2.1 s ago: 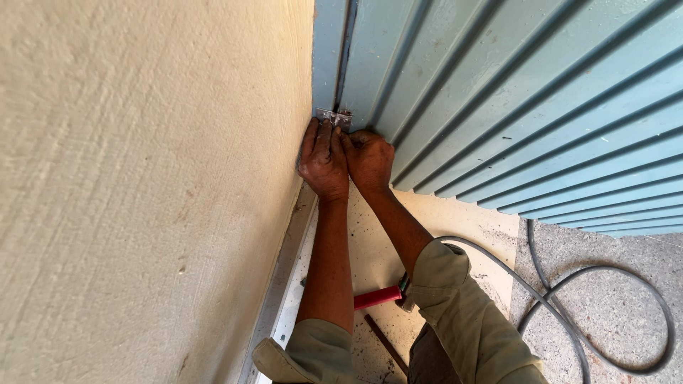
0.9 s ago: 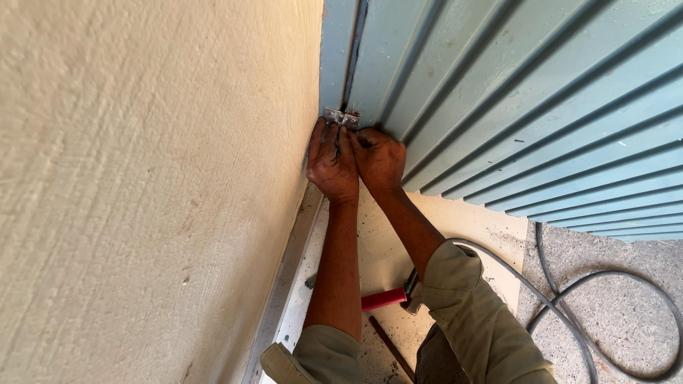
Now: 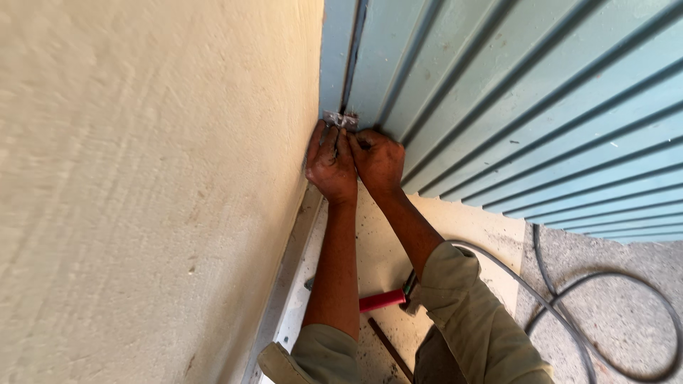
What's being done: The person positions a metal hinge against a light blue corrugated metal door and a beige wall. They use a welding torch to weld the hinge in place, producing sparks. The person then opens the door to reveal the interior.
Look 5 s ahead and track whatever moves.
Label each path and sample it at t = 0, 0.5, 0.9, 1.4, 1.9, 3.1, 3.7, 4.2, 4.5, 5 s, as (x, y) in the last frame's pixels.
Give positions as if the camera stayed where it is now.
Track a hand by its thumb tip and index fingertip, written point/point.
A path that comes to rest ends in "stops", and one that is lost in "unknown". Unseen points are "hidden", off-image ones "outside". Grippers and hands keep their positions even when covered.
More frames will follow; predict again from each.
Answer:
red-handled welding electrode holder: (378, 301) (378, 301) (378, 301) (378, 301) (361, 303) (383, 185) (379, 181) (383, 179) (394, 171) (398, 184)
left hand: (340, 131)/(335, 126) (339, 131)/(332, 124) (336, 129)/(332, 121) (325, 125)/(324, 118) (332, 126)/(329, 110) (343, 127)/(339, 118) (342, 125)/(338, 118) (346, 126)/(336, 135) (346, 126)/(337, 136) (339, 126)/(337, 129)
right hand: (349, 134)/(355, 139) (349, 134)/(356, 139) (368, 145)/(370, 140) (407, 225)/(409, 212) (378, 303)/(367, 286) (383, 191)/(406, 143) (376, 186)/(399, 137) (373, 188)/(403, 134) (376, 185)/(408, 130) (389, 195)/(418, 142)

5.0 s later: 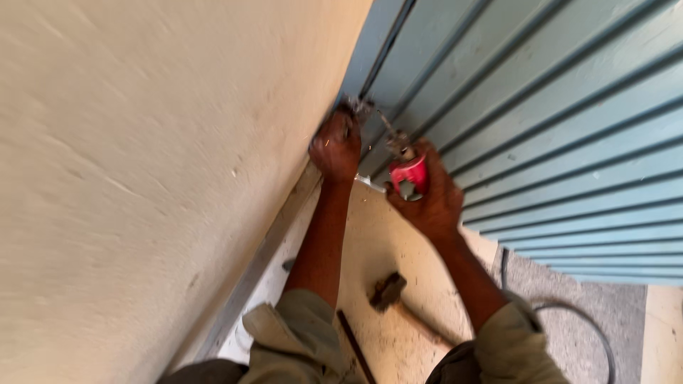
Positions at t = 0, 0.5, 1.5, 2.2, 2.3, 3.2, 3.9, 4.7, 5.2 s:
red-handled welding electrode holder: (407, 170) (368, 262) (365, 269) (365, 269) (365, 269) (365, 269) (351, 271) (384, 164) (391, 167)
rusty metal bar: (356, 348) (356, 348) (370, 199) (354, 185) (347, 182) (350, 166) (348, 163) (347, 165) (340, 171)
left hand: (349, 116)/(345, 119) (346, 113)/(342, 121) (351, 116)/(342, 115) (339, 120)/(345, 128) (338, 125)/(348, 127) (328, 197)/(322, 178) (324, 197)/(315, 168) (322, 196)/(313, 164) (322, 199)/(317, 187)
right hand: (387, 187)/(426, 140) (381, 281)/(365, 252) (370, 146)/(356, 162) (360, 127)/(347, 143) (355, 126)/(342, 141) (343, 176)/(349, 188) (355, 279)/(344, 251) (366, 163)/(384, 131) (365, 165)/(395, 129)

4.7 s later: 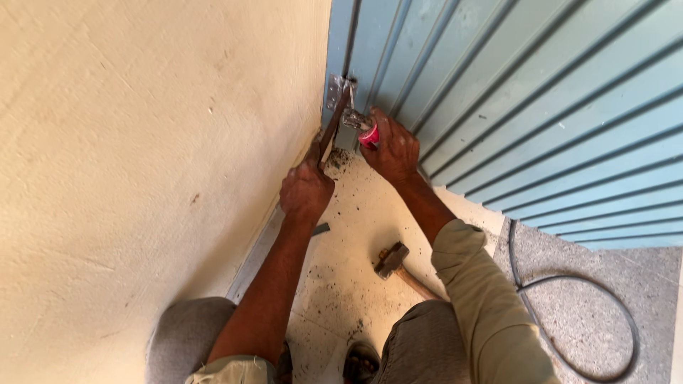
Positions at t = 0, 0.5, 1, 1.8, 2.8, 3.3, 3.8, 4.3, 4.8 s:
left hand: (320, 168)/(312, 141) (321, 171)/(318, 162) (321, 168)/(314, 142) (319, 170)/(314, 145) (319, 172)/(313, 143) (318, 174)/(313, 144) (317, 170)/(312, 144) (318, 170)/(314, 144) (319, 171)/(313, 152)

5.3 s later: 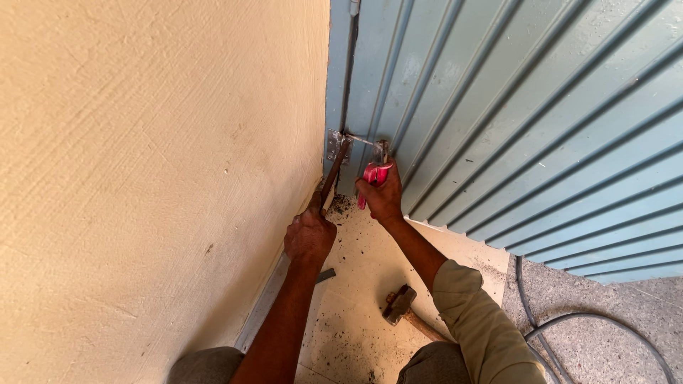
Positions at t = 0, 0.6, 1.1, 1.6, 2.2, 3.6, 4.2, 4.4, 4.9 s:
red-handled welding electrode holder: (376, 172) (362, 182) stops

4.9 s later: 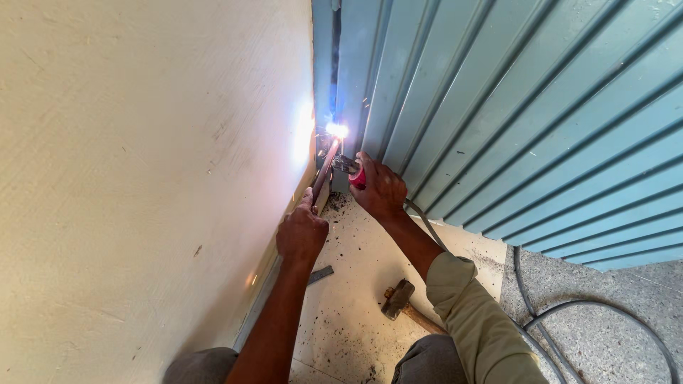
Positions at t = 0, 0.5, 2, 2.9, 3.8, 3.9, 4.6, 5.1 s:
red-handled welding electrode holder: (356, 176) (361, 185) (359, 182) (385, 215) (354, 216) (353, 217) (351, 199) (362, 208)
rusty metal bar: (319, 180) (322, 183) (318, 183) (309, 185) (303, 182) (303, 184) (303, 182) (303, 189)
left hand: (313, 216)/(307, 190) (314, 208)/(307, 185) (313, 213)/(306, 188) (302, 203)/(297, 206) stops
right hand: (355, 181)/(363, 152) (355, 186)/(362, 158) (355, 186)/(362, 159) (382, 220)/(385, 193) (357, 231)/(353, 196) (358, 227)/(349, 195) (352, 208)/(344, 183) (367, 217)/(356, 192)

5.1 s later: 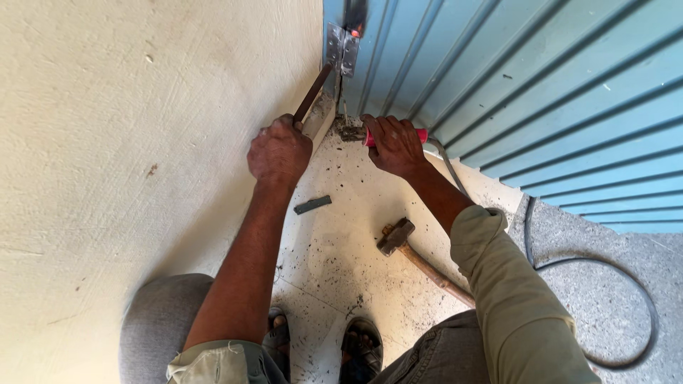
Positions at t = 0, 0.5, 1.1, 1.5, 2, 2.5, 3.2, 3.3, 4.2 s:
red-handled welding electrode holder: (371, 135) (355, 96) (348, 98) (348, 97) (344, 97) stops
right hand: (376, 147)/(367, 117) (351, 113)/(361, 71) (345, 114)/(353, 70) (347, 110)/(354, 69) (343, 111)/(351, 71) (341, 108)/(349, 68) (344, 107)/(352, 70) (344, 106)/(351, 66) (339, 105)/(349, 67)

